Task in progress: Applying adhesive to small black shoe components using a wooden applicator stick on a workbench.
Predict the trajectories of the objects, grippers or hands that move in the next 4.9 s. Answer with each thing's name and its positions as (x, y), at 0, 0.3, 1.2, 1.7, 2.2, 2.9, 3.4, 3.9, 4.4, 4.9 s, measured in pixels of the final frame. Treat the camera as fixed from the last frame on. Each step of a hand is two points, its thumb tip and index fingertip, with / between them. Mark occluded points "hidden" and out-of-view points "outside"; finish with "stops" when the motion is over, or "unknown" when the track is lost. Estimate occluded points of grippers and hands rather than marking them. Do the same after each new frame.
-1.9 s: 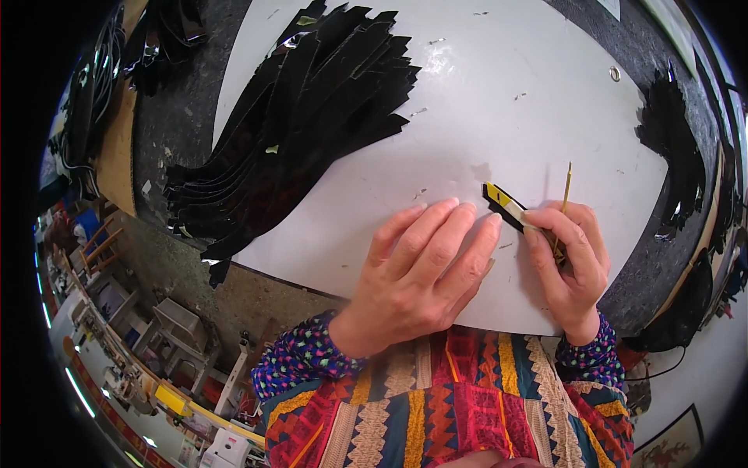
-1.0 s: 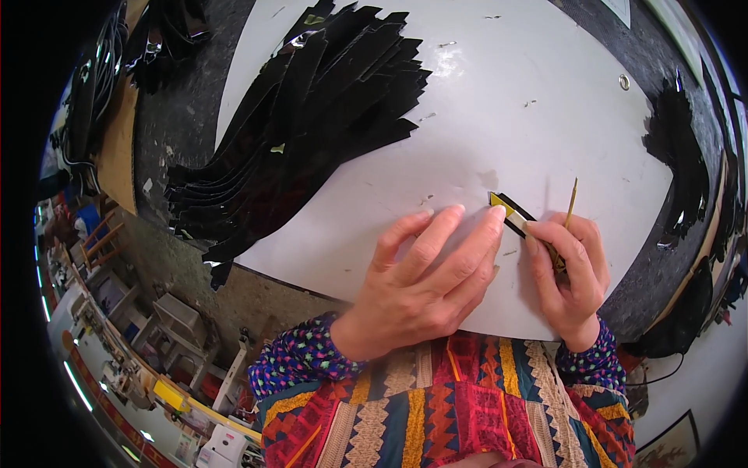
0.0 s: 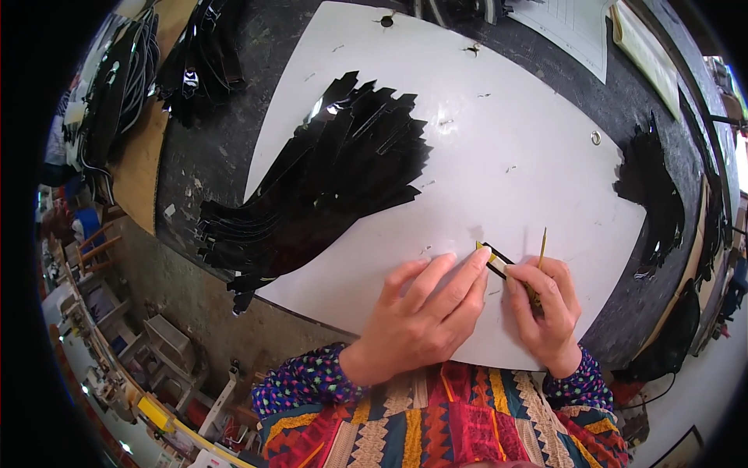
left hand: (469, 303)/(476, 279) (471, 302)/(480, 278) (469, 303)/(478, 281) (471, 300)/(481, 266) (459, 301)/(471, 266) (453, 305)/(471, 270) (456, 307)/(470, 273) stops

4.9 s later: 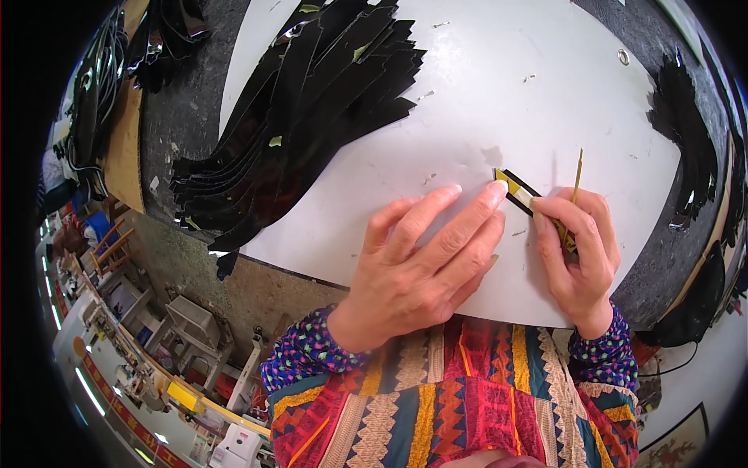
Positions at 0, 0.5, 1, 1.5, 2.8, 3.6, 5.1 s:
thin golden applicator stick: (574, 197) (574, 197) (575, 195) (573, 194) (579, 189) (572, 209) (544, 162)
yellow-tipped pale template strip: (522, 197) (523, 197) (523, 195) (521, 196) (521, 185) (521, 190) (510, 141)
curved black shoe strip: (529, 212) (529, 212) (529, 212) (529, 212) (529, 212) (529, 212) (536, 161)
left hand: (479, 255)/(494, 218) (478, 252)/(494, 223) (478, 249)/(505, 208) (475, 247)/(503, 200) unknown
right hand: (541, 215)/(543, 198) (539, 216)/(542, 196) (541, 215)/(544, 196) (540, 214)/(543, 195) (556, 218)/(558, 201) (578, 209)/(538, 195) (527, 159)/(536, 136)

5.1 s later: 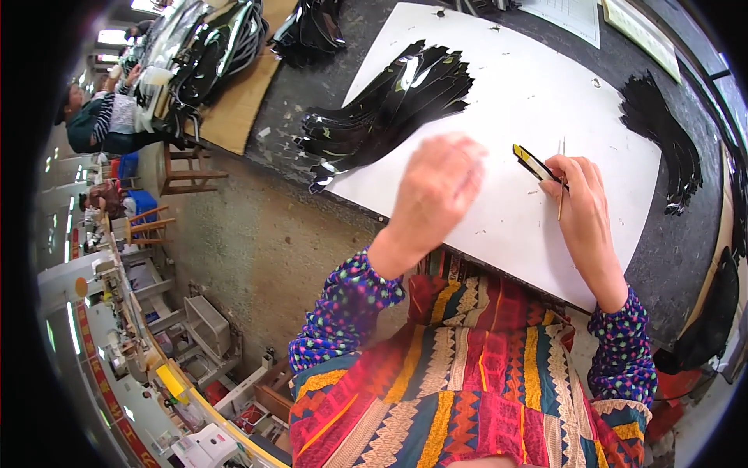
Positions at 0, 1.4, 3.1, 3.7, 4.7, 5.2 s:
thin golden applicator stick: (562, 183) (583, 122) (691, 187) (609, 149) (575, 119) (617, 185)
yellow-tipped pale template strip: (536, 166) (561, 109) (671, 140) (575, 133) (556, 114) (603, 180)
curved black shoe strip: (555, 180) (578, 116) (585, 123) stops
curved black shoe strip: hidden hidden (536, 116) (536, 116) (529, 120) (567, 165)
curved black shoe strip: hidden hidden (534, 154) (528, 195) (563, 201) (534, 190)
curved black shoe strip: hidden hidden (536, 156) (529, 196) (545, 218) (523, 211)
left hand: (483, 178)/(484, 147) (393, 107)/(375, 97) (531, 133)/(523, 110) (502, 171)/(490, 152) (536, 213)/(553, 191) (522, 212)/(547, 182)
right hand: (550, 181)/(555, 162) (580, 121)/(574, 110) (685, 184)/(667, 149) (590, 142)/(577, 130) (559, 123)/(557, 105) (596, 190)/(604, 176)

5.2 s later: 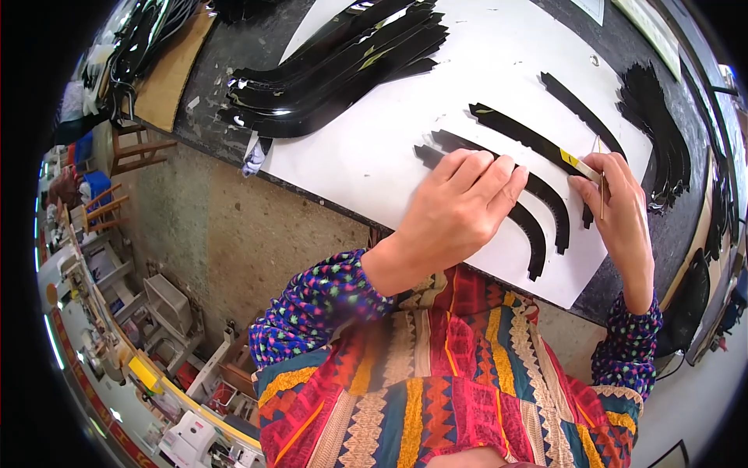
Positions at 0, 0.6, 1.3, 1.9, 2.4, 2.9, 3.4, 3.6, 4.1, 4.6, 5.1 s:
thin golden applicator stick: (601, 178) (581, 131) (523, 175) (555, 170) (566, 166) (563, 181) (563, 182) (563, 185) stops
yellow-tipped pale template strip: (587, 171) (562, 138) (518, 159) (521, 159) (520, 154) (518, 160) (518, 162) stops
curved black shoe strip: (549, 150) (526, 163) stops
left hand: (492, 197)/(525, 167) (472, 190)/(496, 153) (483, 200)/(492, 164) (477, 194)/(494, 167) (481, 198)/(494, 161) (482, 207)/(496, 164) stops
right hand: (577, 179)/(587, 165) (568, 172)/(555, 108) (532, 181)/(522, 137) (545, 173)/(547, 139) (534, 177)/(535, 147) (537, 193)/(531, 160) (537, 193)/(529, 162) (537, 198)/(530, 165) (538, 204)/(529, 167) stops

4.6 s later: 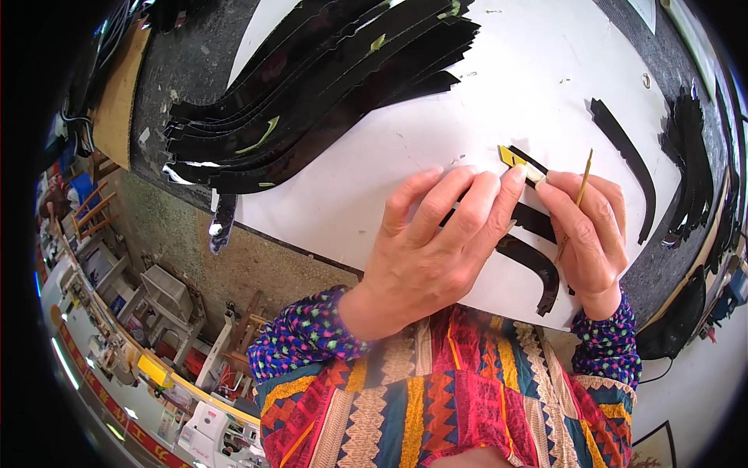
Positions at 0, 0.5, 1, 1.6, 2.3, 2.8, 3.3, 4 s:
thin golden applicator stick: (576, 205) (576, 201) (575, 206) (576, 205) (591, 191) (585, 188) (567, 169) (573, 205)
yellow-tipped pale template strip: (532, 173) (531, 172) (529, 173) (529, 168) (529, 167) (529, 167) (532, 154) (522, 162)
right hand: (548, 214)/(545, 181) (549, 215)/(545, 179) (548, 208)/(551, 182) (558, 201)/(557, 181) (569, 179)/(548, 162) (562, 176)/(543, 161) (553, 172)/(558, 156) (545, 184)/(544, 168)

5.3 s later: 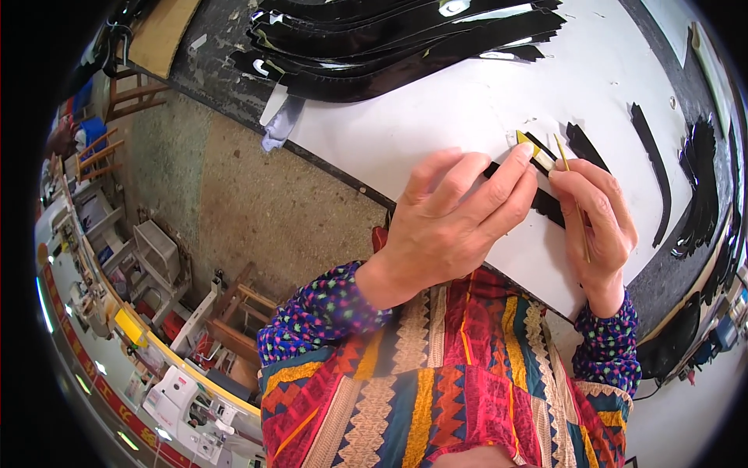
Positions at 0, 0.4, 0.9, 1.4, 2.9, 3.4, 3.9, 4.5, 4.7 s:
thin golden applicator stick: (574, 197) (574, 197) (573, 197) (573, 197) (608, 181) (599, 178) (618, 179) (597, 173) (590, 192)
yellow-tipped pale template strip: (543, 159) (544, 158) (542, 156) (543, 154) (556, 155) (556, 155) (556, 155) (567, 135) (552, 160)
left hand: (501, 197)/(525, 172) (495, 193)/(519, 164) (493, 196)/(514, 169) (498, 192)/(516, 171) (485, 186)/(539, 158) (495, 188)/(543, 161) (491, 183)/(544, 154) (476, 183)/(509, 159) (473, 186)/(507, 161)
right hand: (562, 187)/(559, 171) (562, 186)/(559, 170) (559, 187)/(558, 169) (560, 185)/(558, 167) (581, 169)/(571, 156) (570, 161)/(562, 151) (586, 162)/(585, 151) (583, 154)/(589, 138) (570, 176)/(573, 158)

